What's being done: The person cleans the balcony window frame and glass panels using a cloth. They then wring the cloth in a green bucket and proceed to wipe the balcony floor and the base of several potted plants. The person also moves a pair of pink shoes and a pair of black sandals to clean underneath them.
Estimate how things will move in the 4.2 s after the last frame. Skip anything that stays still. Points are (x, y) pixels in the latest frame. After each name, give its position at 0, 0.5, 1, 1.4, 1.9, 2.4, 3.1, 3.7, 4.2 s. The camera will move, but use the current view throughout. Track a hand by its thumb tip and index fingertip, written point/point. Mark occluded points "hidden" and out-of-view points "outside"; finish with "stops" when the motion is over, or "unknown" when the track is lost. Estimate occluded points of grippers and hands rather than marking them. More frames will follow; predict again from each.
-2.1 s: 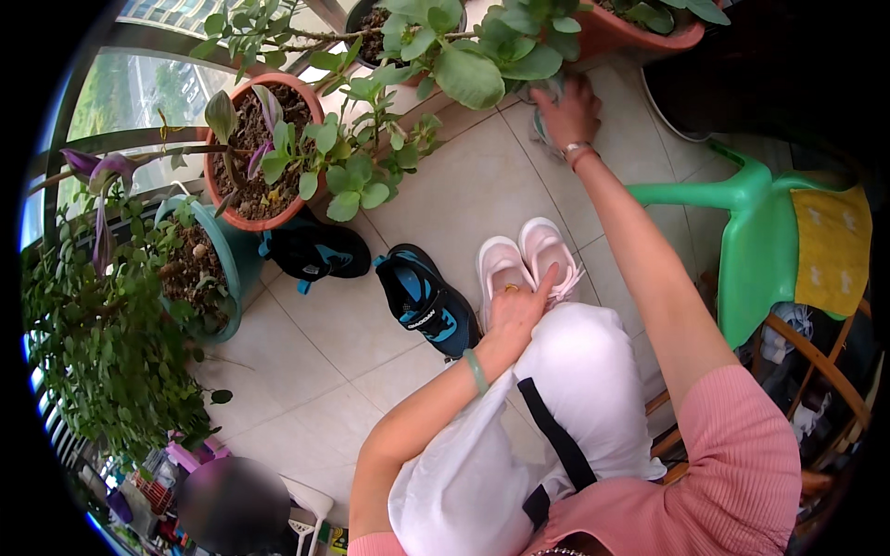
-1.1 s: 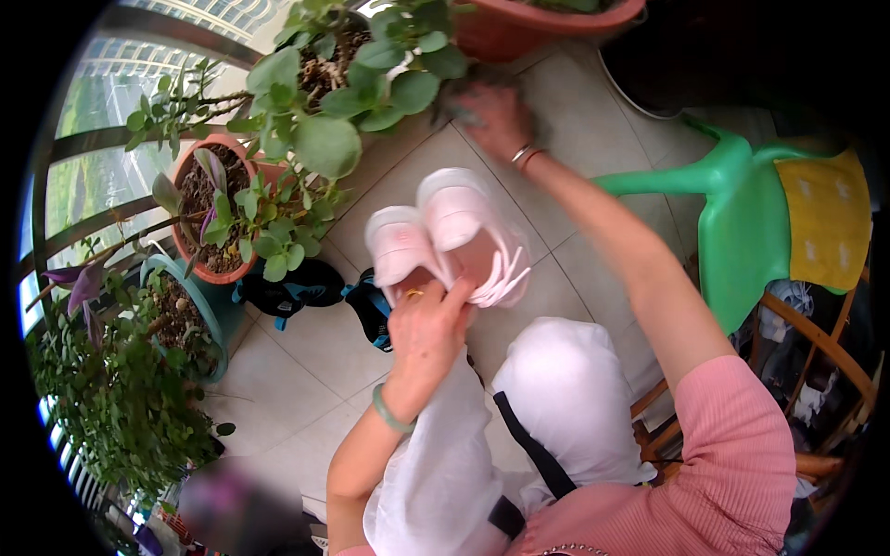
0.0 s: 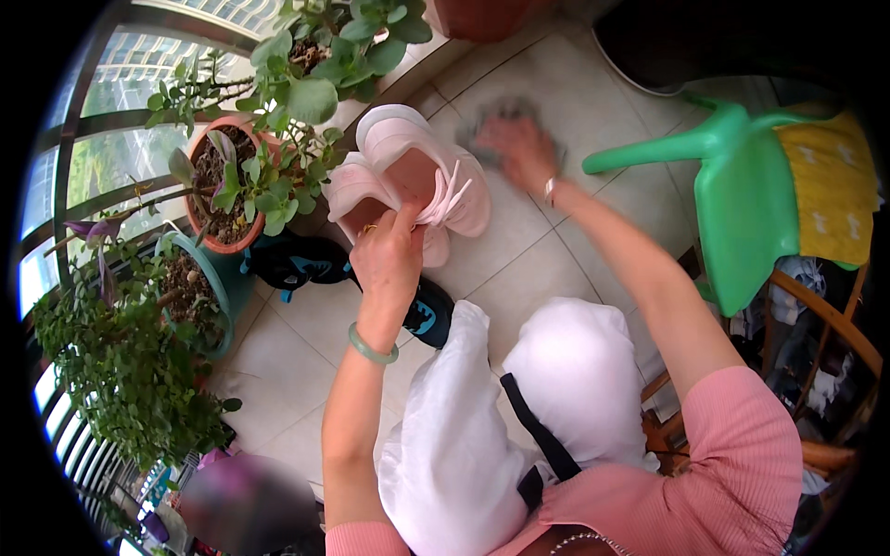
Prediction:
grey cloth with green stripes: (509, 128) (520, 295) (520, 295) (520, 295) (520, 295) (520, 295) (520, 295) (421, 244) (385, 231)
pink sneaker: (373, 208) (394, 154) (399, 131) (398, 138) (410, 156) stops
pink sneaker: (428, 167) (444, 125) (455, 103) (458, 103) (455, 112) stops
black and blue sandal: (296, 261) (296, 261) (296, 261) (296, 261) (296, 261) (296, 261) (364, 346) (345, 354) (349, 355)
black and blue sandal: (421, 311) (421, 311) (421, 311) (421, 311) (421, 311) (396, 306) (378, 306) (355, 323) (352, 322)
left hand: (418, 229)/(413, 207) (451, 170)/(446, 155) (445, 151)/(460, 103) (434, 158)/(461, 102) (421, 204)/(418, 167) (325, 289)/(295, 267) (383, 338)/(360, 296) (382, 341)/(355, 328) (366, 328)/(359, 322)
right hand: (510, 162)/(489, 143) (504, 183)/(519, 138) (481, 140)/(498, 101) (486, 128)/(499, 100) (508, 171)/(515, 154) (419, 308)/(388, 293) (460, 302)/(431, 292) (399, 238)/(391, 211) (379, 237)/(352, 229)

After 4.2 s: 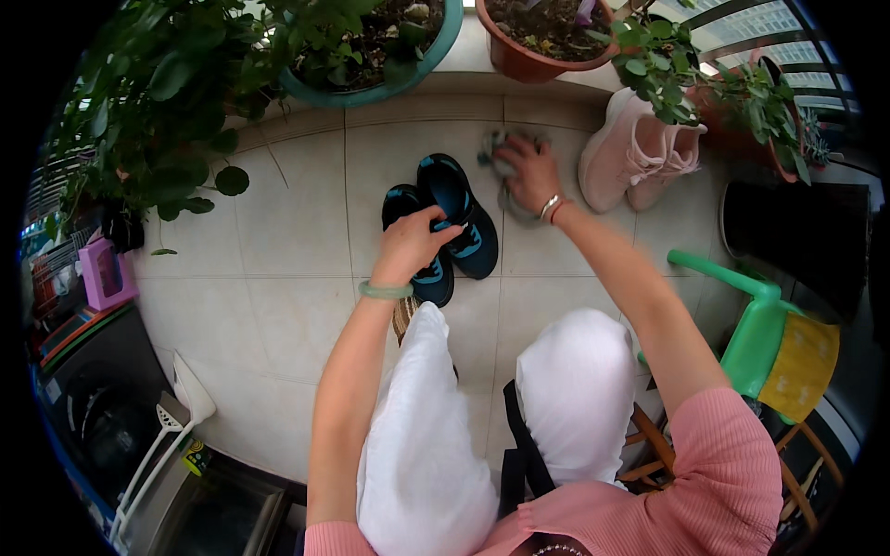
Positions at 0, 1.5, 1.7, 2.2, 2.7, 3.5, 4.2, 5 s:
grey cloth with green stripes: (517, 174) (512, 306) (519, 303) (519, 303) (519, 303) (519, 303) (484, 297) (311, 240)
black and blue sandal: (414, 243) (443, 187) (472, 156) (476, 126) (470, 109) (464, 128) stops
black and blue sandal: (459, 214) (508, 204) (526, 174) (559, 151) (556, 135) (565, 138) stops
left hand: (459, 231)/(442, 222) (446, 245)/(471, 226) (480, 211)/(504, 194) (479, 168)/(505, 142) (470, 152)/(498, 134) (455, 323)/(463, 308) (444, 326)/(435, 303) (336, 341)/(319, 326)
right hand: (512, 173)/(499, 147) (505, 302)/(496, 257) (517, 230)/(547, 178) (554, 186)/(575, 155) (553, 168)/(578, 137) (579, 184)/(595, 152) (497, 310)/(500, 266) (344, 221)/(343, 186)

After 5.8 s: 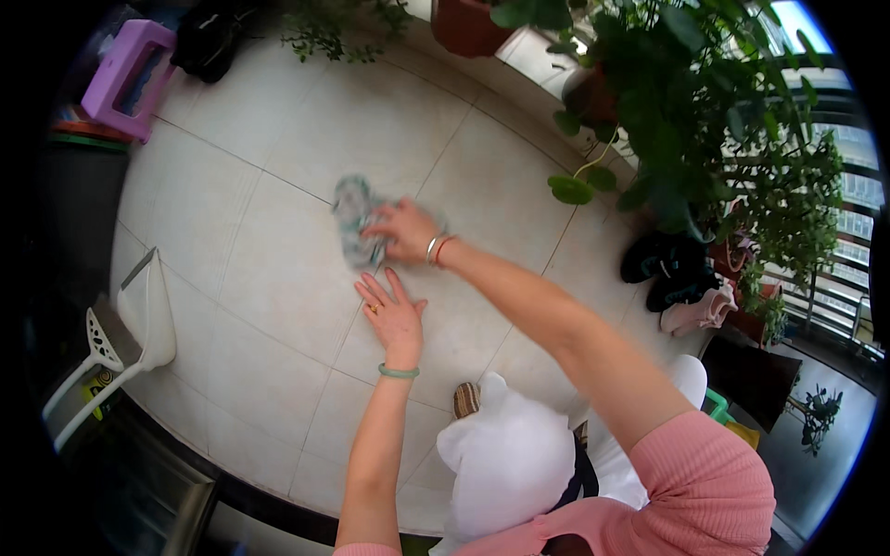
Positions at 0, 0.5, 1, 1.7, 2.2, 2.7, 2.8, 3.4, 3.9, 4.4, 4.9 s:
grey cloth with green stripes: (362, 222) (381, 157) (505, 129) (277, 216) (309, 269) (293, 232) (306, 186) (473, 116) (516, 86) (491, 140) (394, 93)
left hand: (419, 301)/(387, 276) (420, 299)/(389, 264) (367, 297)/(343, 271) (350, 302)/(312, 273) (349, 301)/(318, 282) (337, 240)/(331, 227) (344, 209)/(348, 194) (466, 143)/(456, 138) (534, 106)/(518, 106) (498, 174)/(492, 170) (422, 119)/(421, 119)
right hand: (392, 241)/(368, 230) (396, 158)/(393, 140) (501, 141)/(530, 140) (320, 238)/(303, 218) (425, 50)/(423, 31) (405, 55)/(414, 56) (377, 94)/(390, 94) (554, 67)/(544, 67) (525, 62)/(535, 63) (502, 115)/(503, 103) (409, 63)/(422, 39)

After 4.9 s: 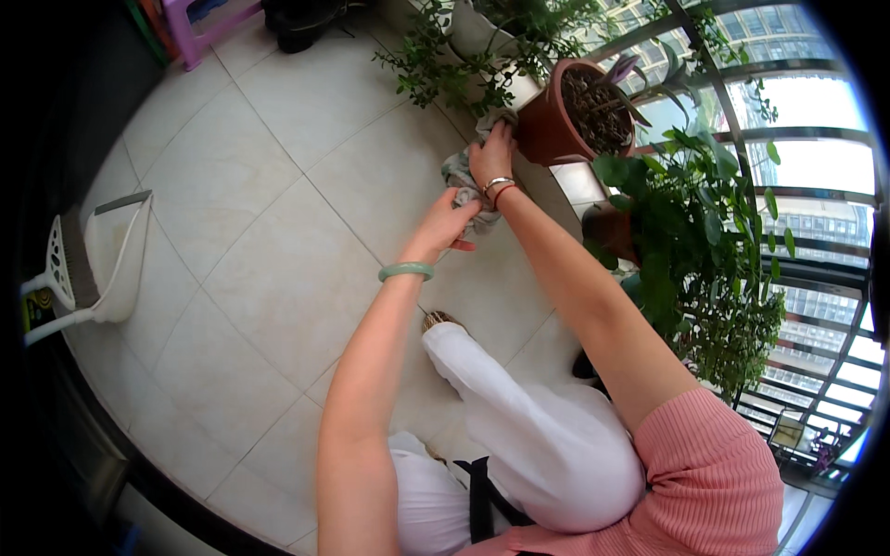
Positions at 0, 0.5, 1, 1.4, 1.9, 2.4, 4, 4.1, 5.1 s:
grey cloth with green stripes: (471, 174) (491, 130) (502, 139) (440, 205) (477, 102) (441, 169) (455, 191) (463, 194) (535, 103)
terracotta pot with green and purple plant: (576, 114) (576, 114) (576, 114) (576, 114) (576, 114) (586, 107) (381, 159) (377, 159) (377, 165)
left hand: (482, 205)/(472, 200) (501, 147)/(500, 137) (505, 159)/(509, 152) (438, 219)/(429, 219) (530, 103)/(501, 88) (554, 122)/(530, 100) (315, 179)/(318, 171) (312, 177)/(315, 170) (313, 194)/(320, 178)
right hand: (473, 140)/(492, 123) (491, 89)/(504, 90) (494, 88)/(505, 89) (459, 165)/(463, 134) (475, 110)/(486, 92) (435, 178)/(441, 170) (459, 203)/(468, 182) (465, 198)/(475, 178) (537, 105)/(552, 95)

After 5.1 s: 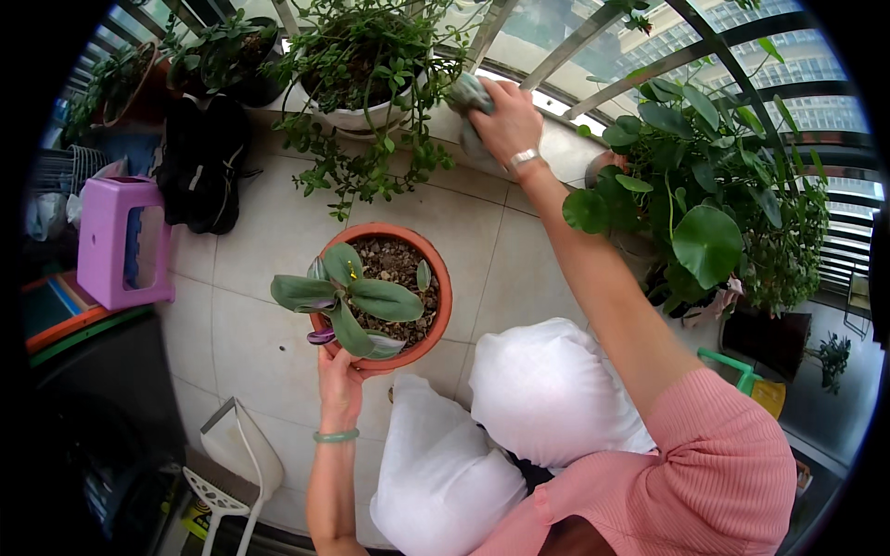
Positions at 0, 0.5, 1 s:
grey cloth with green stripes: (471, 108) (492, 210) (473, 175)
terracotta pot with green and purple plant: (380, 296) (394, 288) (414, 272)
left hand: (353, 349)/(346, 325) (367, 344)/(360, 321) (384, 326)/(377, 295)
right hand: (475, 111)/(482, 85) (477, 176)/(478, 158) (490, 199)/(479, 177)

